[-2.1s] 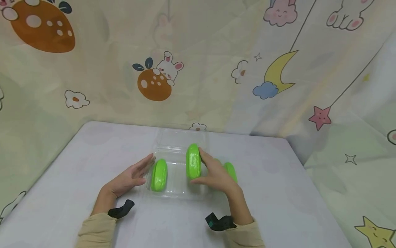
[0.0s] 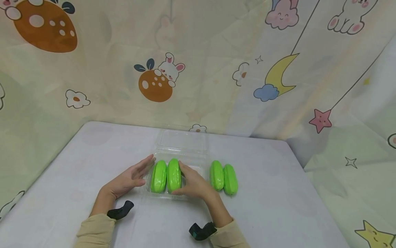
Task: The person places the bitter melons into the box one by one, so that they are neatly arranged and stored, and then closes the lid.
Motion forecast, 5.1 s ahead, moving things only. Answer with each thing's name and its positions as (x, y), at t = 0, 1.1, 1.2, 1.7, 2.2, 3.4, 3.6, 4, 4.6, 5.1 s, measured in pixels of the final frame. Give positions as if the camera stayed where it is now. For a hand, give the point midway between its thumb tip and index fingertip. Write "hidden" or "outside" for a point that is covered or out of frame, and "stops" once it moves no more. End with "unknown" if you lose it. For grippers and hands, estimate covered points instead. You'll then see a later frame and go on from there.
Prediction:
right hand: (175, 177) (173, 176) (174, 175) (175, 175) (175, 177) (175, 178) (175, 178) (176, 177) (196, 162) (221, 157)

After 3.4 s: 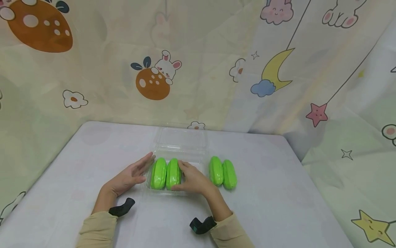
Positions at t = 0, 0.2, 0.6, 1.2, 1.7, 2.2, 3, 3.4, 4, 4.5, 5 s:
right hand: (175, 175) (175, 175) (176, 174) (194, 159) (219, 153) (235, 156) (236, 171) (235, 174) unknown

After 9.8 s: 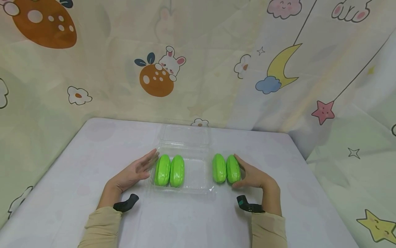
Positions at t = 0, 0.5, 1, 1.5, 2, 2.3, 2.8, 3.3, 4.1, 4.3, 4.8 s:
green toy bitter melon: (233, 169) (234, 166) (234, 163) (231, 160) (226, 159) (223, 159) (214, 159) (207, 158) (196, 161) (195, 162) (193, 164)
right hand: (235, 171) (236, 167) (235, 165) (234, 162) unknown

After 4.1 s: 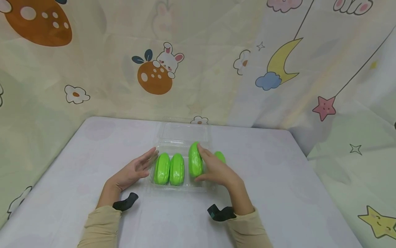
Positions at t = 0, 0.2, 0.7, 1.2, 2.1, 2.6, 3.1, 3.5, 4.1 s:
green toy bitter melon: (196, 160) (194, 161) (193, 163) (192, 165) (191, 168) stops

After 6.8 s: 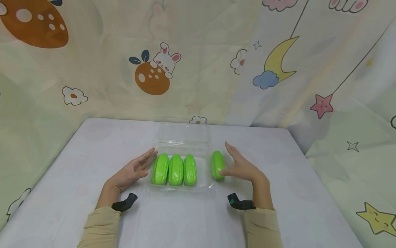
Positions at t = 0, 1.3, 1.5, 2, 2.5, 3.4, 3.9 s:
right hand: (223, 158) (221, 166) stops

